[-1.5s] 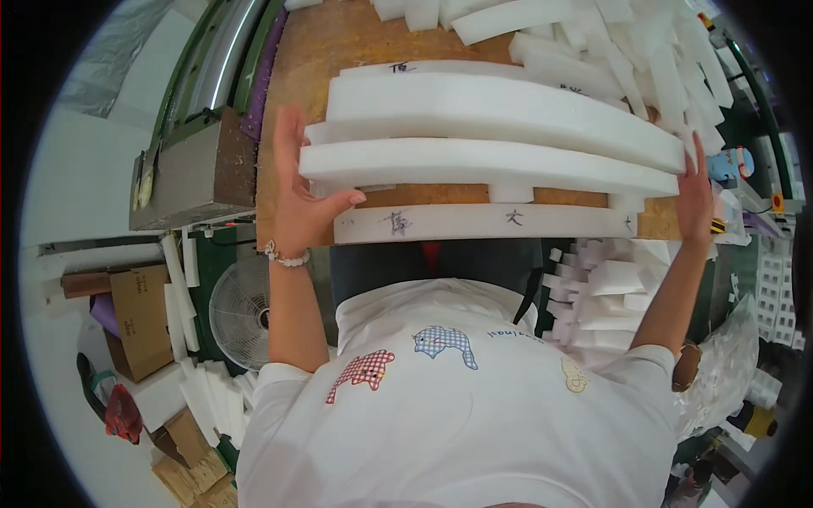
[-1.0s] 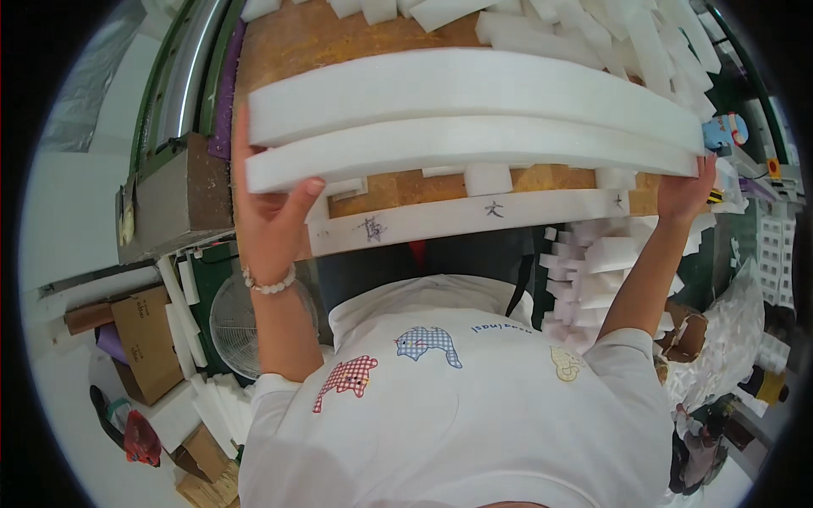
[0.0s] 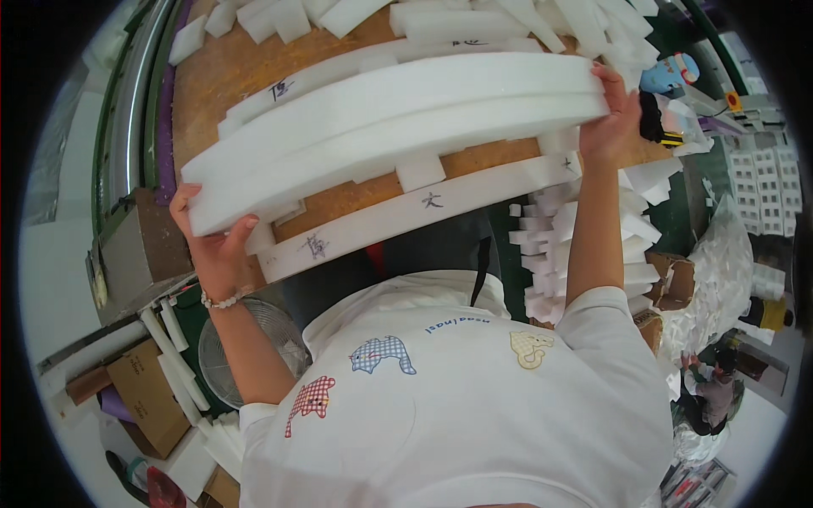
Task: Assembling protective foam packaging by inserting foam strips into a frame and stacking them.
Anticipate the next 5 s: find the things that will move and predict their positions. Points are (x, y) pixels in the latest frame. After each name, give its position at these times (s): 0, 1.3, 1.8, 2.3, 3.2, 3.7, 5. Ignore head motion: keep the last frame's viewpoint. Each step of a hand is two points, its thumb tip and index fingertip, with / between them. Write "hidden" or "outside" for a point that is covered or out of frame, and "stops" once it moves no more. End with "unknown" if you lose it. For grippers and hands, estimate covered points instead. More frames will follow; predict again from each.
long white foam strip: (387, 93) (400, 99) (408, 85) (398, 66) (398, 66) (398, 66) (376, 93)
long white foam strip: (396, 131) (407, 124) (419, 121) (405, 110) (405, 110) (405, 110) (394, 139)
long white foam strip: hidden hidden hidden hidden (601, 272) (617, 273) (359, 56)
left hand: (257, 218)/(194, 187) (213, 191)/(190, 151) (245, 219)/(191, 168) (217, 211)/(204, 185) (218, 221)/(209, 200) (252, 219)/(221, 181) (180, 189)/(188, 126)
right hand: (634, 95)/(600, 67) (607, 103)/(604, 86) (580, 125)/(579, 102) (585, 133)/(595, 114) (557, 239)/(563, 248) (621, 253)/(625, 244) (607, 46)/(554, 30)

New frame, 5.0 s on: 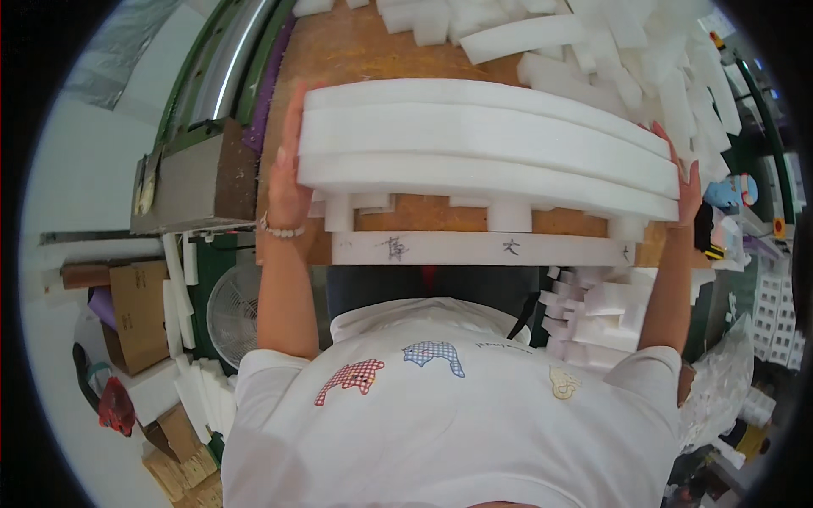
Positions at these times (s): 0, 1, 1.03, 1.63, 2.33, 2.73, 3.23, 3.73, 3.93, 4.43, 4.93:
long white foam strip: (495, 133) (506, 142) (505, 141) (499, 145) (469, 132) (505, 141) (555, 153) (533, 138) (514, 138) (526, 144) (487, 119)
long white foam strip: (493, 178) (501, 185) (500, 184) (497, 185) (460, 170) (440, 181) (554, 187) (499, 178) (510, 177) (520, 182) (487, 167)
long white foam strip: (498, 97) (511, 105) (510, 104) (502, 107) (430, 95) (547, 110) (568, 125) (550, 112) (527, 107) (532, 108) (482, 88)
left hand: (294, 143)/(315, 86) (357, 193)/(303, 104) (359, 194)/(304, 103) (363, 201)/(312, 102) (369, 204)/(321, 109) (364, 201)/(316, 80) (383, 201)/(400, 92) (385, 201)/(401, 94) (389, 201)/(397, 96) (410, 196)/(403, 89) (339, 205)/(297, 104)
right hand: (690, 158)/(651, 128) (684, 206)/(676, 156) (679, 206)/(676, 155) (648, 224)/(667, 137) (456, 184)/(430, 88) (460, 181)/(440, 86) (440, 179)/(432, 105) (549, 200)/(564, 120) (610, 209)/(639, 141) (649, 180)/(664, 147) (705, 196)/(673, 156)

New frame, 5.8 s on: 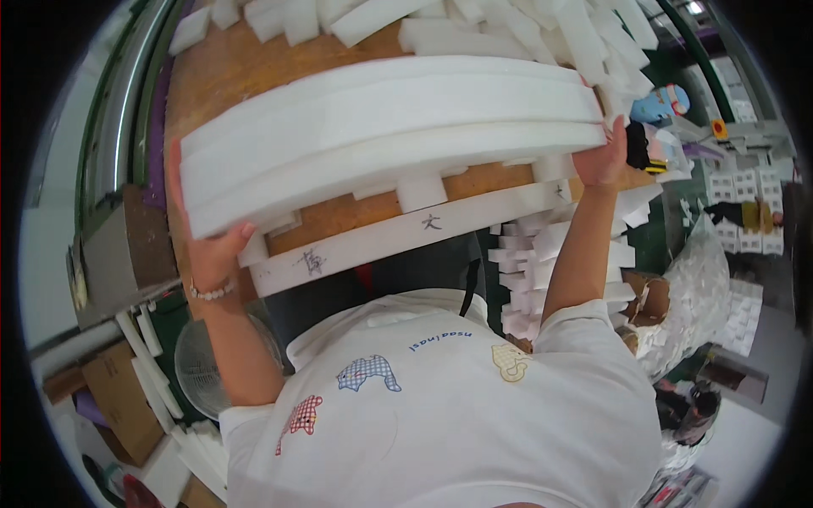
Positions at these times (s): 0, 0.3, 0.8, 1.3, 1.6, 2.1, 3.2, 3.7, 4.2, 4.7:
long white foam strip: (391, 108) (395, 117) (400, 92) (407, 99) (407, 99) (412, 109) (48, 330) (56, 347) (74, 324) (199, 148)
long white foam strip: (401, 152) (418, 152) (442, 138) (432, 246) stops
long white foam strip: hidden hidden (643, 264) (627, 261) (608, 253) (647, 262) (626, 54) (403, 139) (390, 113) (401, 100)
left hand: (258, 221)/(187, 148) (229, 224)/(195, 180) (231, 222)/(180, 160) (169, 197)/(138, 138) (205, 196)/(214, 153) (246, 187)/(266, 123) (111, 376)/(90, 348) (106, 409)/(69, 311) (118, 381)/(100, 298) (246, 383)/(214, 311)
right hand: (620, 116)/(579, 84) (604, 117)/(580, 89) (582, 114)/(572, 100) (615, 245)/(610, 257) (589, 268)/(587, 260) (626, 240)/(626, 233) (639, 114)/(660, 94) (606, 145)/(609, 111) (577, 122)/(583, 89) (636, 214)/(659, 115)

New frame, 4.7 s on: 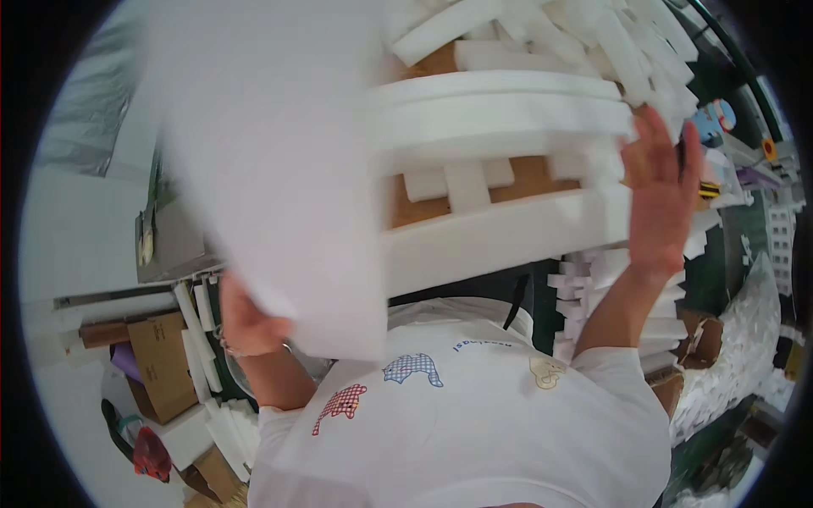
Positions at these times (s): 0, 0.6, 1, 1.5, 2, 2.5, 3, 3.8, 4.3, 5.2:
long white foam strip: (280, 140) (649, 291) (601, 269) (520, 214) (477, 192) (461, 186) (467, 182) (469, 178) stops
long white foam strip: (495, 237) (485, 245) (463, 166) (448, 157) (448, 157) (450, 147) (468, 139) (465, 139) stops
left hand: (286, 337)/(273, 265) (391, 281)/(409, 231) (367, 215)/(369, 160) (388, 279)/(325, 210) (334, 252)/(270, 204) (332, 249)/(254, 206) (320, 251)/(258, 206) (314, 240)/(289, 214) (269, 118)/(256, 51) (461, 116)/(463, 100)
right hand: (662, 219)/(688, 122) (736, 261)/(733, 221) (696, 238)/(700, 194) (646, 236)/(647, 192) (636, 212)/(659, 184) (620, 208)/(641, 178) (612, 209)/(634, 176) (614, 196)/(629, 168) (581, 218)/(613, 144) (516, 190)/(510, 123)

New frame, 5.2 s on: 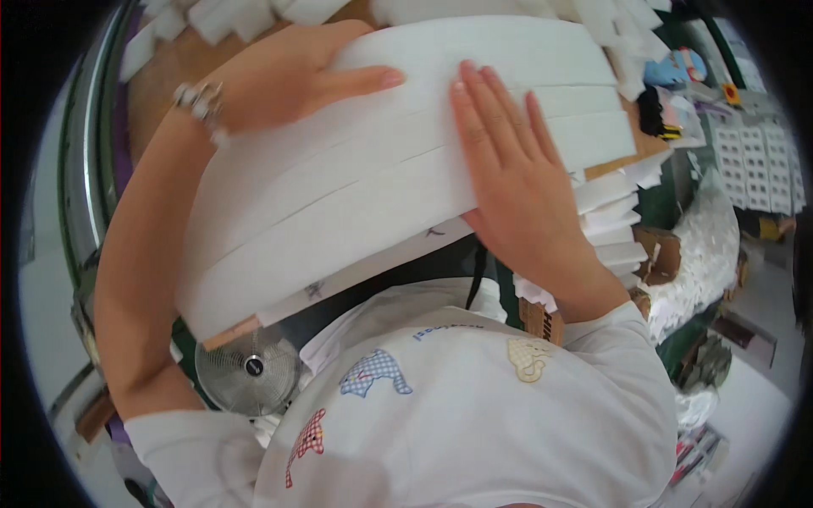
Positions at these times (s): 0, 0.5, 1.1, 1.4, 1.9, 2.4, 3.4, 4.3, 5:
long white foam strip: (400, 201) (400, 201) (400, 201) (400, 201) (400, 201) (400, 201) (381, 196) (430, 244) (599, 256)
long white foam strip: (381, 146) (381, 146) (381, 146) (381, 146) (381, 146) (381, 146) (365, 133) (402, 180) (550, 199)
left hand: (384, 93)/(380, 63) (405, 181)/(438, 35) (423, 173)/(413, 35) (374, 217)/(333, 77) (273, 255)/(209, 147) (224, 256)/(184, 169) (234, 321)/(204, 282) (234, 368)/(175, 321) (462, 352)/(485, 401)
right hand: (469, 178)/(457, 96) (474, 180)/(454, 75) (445, 136)/(444, 44) (432, 128)/(448, 40) (529, 80)/(536, 21) (582, 72)/(571, 28) (632, 141)/(615, 115) (650, 177)/(632, 142) (643, 223)/(602, 174)

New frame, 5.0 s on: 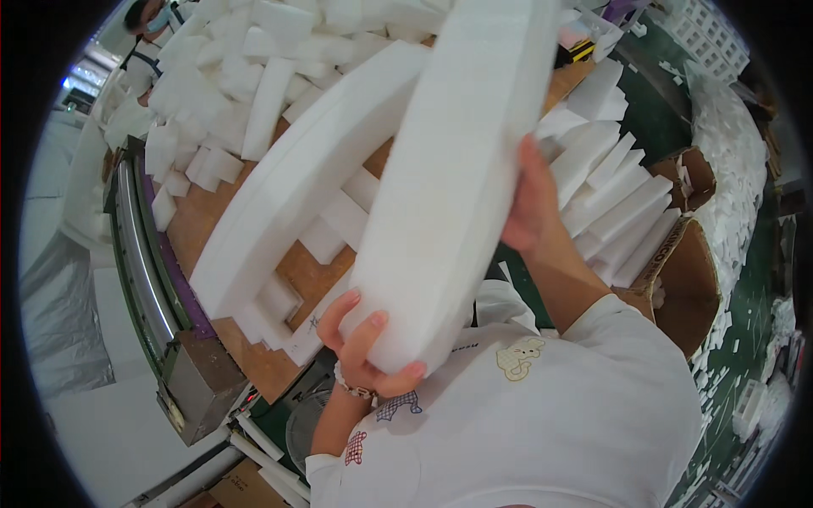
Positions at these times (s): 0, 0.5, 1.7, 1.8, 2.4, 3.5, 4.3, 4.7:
long white foam strip: (493, 190) (500, 156) (465, 104) (465, 105) (440, 104) (449, 206) (445, 208) (438, 200)
long white foam strip: (438, 178) (434, 151) (402, 96) (406, 98) (372, 100) (402, 160) (398, 143) (393, 147)
left hand: (430, 335)/(414, 355) (438, 280)/(373, 185) (412, 250)/(367, 171) (412, 249)/(367, 172) unknown
right hand: (527, 135)/(483, 129) (466, 234)/(438, 166) (450, 210)/(450, 112) (453, 206)/(449, 115) (463, 192)/(455, 126) (460, 151)/(452, 110) (460, 147)/(447, 103) (460, 146)/(454, 101)

